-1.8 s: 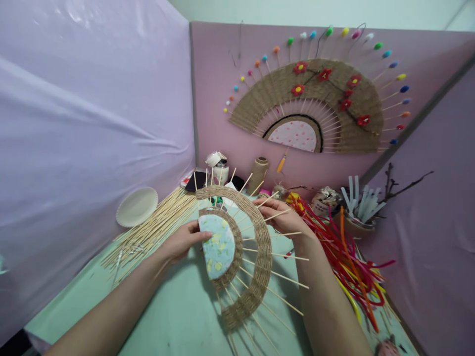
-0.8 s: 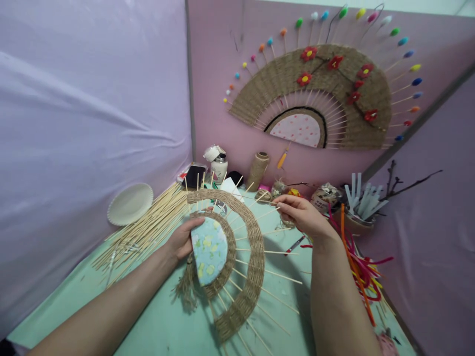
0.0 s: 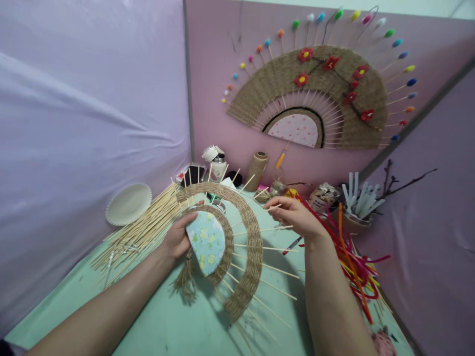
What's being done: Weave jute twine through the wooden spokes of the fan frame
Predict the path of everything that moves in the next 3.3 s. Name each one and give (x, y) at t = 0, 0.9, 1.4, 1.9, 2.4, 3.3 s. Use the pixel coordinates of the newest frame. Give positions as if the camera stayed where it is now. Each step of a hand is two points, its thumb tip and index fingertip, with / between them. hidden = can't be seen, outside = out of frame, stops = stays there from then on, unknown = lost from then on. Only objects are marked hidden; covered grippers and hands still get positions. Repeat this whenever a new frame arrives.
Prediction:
woven fan frame with wooden spokes and blue floral center: (223, 242) (219, 230) (234, 185) (228, 181) (229, 182) (230, 172)
small coil of jute twine: hidden (289, 222) (293, 222) (280, 217) (274, 209) (301, 222)
left hand: (200, 215)/(207, 208) (195, 210)/(201, 202) (210, 166)/(216, 159) (204, 165)/(208, 157) (206, 168)/(208, 162) (204, 161)/(207, 154)
right hand: (268, 209)/(265, 209) (281, 206)/(279, 209) (310, 184)/(304, 187) (296, 178)/(272, 189) (302, 179)/(280, 191) (328, 177)/(306, 185)

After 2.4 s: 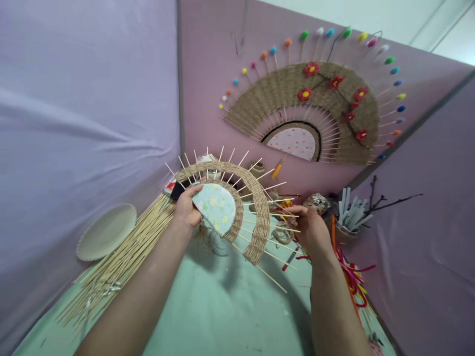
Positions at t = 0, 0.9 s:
small coil of jute twine: (282, 234) (312, 251)
right hand: (311, 204)/(286, 213) (340, 207)/(314, 209)

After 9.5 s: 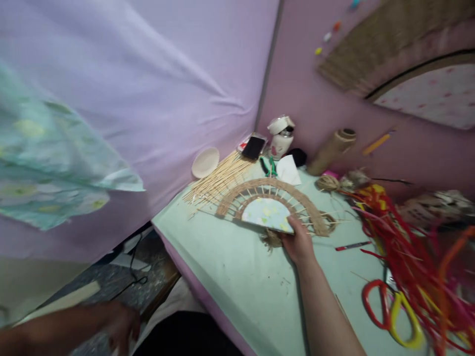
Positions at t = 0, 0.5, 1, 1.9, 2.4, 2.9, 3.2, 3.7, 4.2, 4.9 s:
woven fan frame with wooden spokes and blue floral center: (269, 202) (269, 199) (272, 195) (321, 121) (301, 120) (312, 124) (311, 124) (321, 127) (326, 126) (329, 130)
small coil of jute twine: (326, 223) (326, 223) (326, 223) (326, 223) (330, 211) (349, 227) (349, 226) (347, 232) (349, 235) (323, 230)
right hand: (287, 216)/(286, 214) (288, 214)/(288, 210) (293, 211)/(292, 208) (337, 173)/(350, 157) (394, 176)/(385, 172) (446, 189)/(431, 188) (462, 190)/(447, 187) (429, 186)/(427, 174) (369, 178)/(369, 165) (361, 166)/(352, 166)

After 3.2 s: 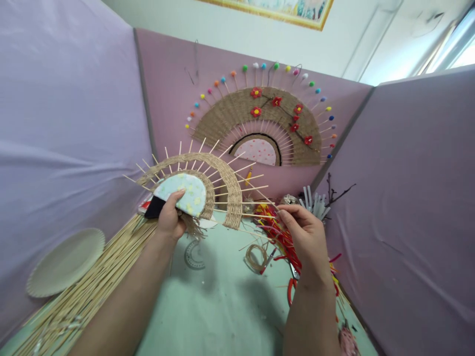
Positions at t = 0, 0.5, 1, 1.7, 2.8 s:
woven fan frame with wooden spokes and blue floral center: (197, 184) (205, 185) (206, 186) (208, 190) (210, 196)
small coil of jute twine: (256, 258) (257, 265) (258, 269) (241, 277) hidden
left hand: (186, 190)/(187, 183) (194, 193)/(194, 188) (196, 194)/(195, 190) (219, 212)/(225, 206) (234, 231)/(243, 228)
right hand: (281, 212)/(277, 210) (271, 213)/(268, 204) (243, 221)/(242, 208) (236, 212)/(234, 211) (231, 234)/(225, 238)

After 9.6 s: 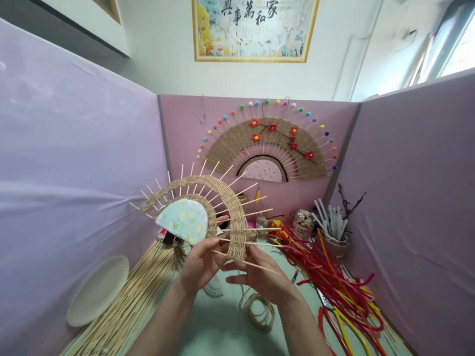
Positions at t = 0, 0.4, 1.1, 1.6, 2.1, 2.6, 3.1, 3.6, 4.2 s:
woven fan frame with wooden spokes and blue floral center: (200, 209) (204, 209) (206, 211) (213, 214) (216, 218) (222, 220) (222, 223) (217, 215) (217, 216)
small coil of jute twine: (258, 311) (260, 310) (281, 343) (270, 350) (272, 346) (272, 328) (274, 316) (285, 316) (288, 316)
left hand: (222, 239)/(236, 226) (223, 237)/(236, 219) (227, 233)/(239, 228) (236, 237)/(244, 239) (233, 237)/(242, 227) (235, 246)/(245, 240) (233, 257)/(249, 233) (230, 254)/(241, 230) (229, 253)/(243, 232)
right hand: (248, 242)/(234, 243) (258, 256)/(252, 263) (264, 295)/(262, 303) (248, 297)/(249, 310) (255, 297)/(257, 308) (268, 250)/(271, 257) (267, 249)/(279, 260) (287, 265)/(289, 269) (281, 250)/(283, 256)

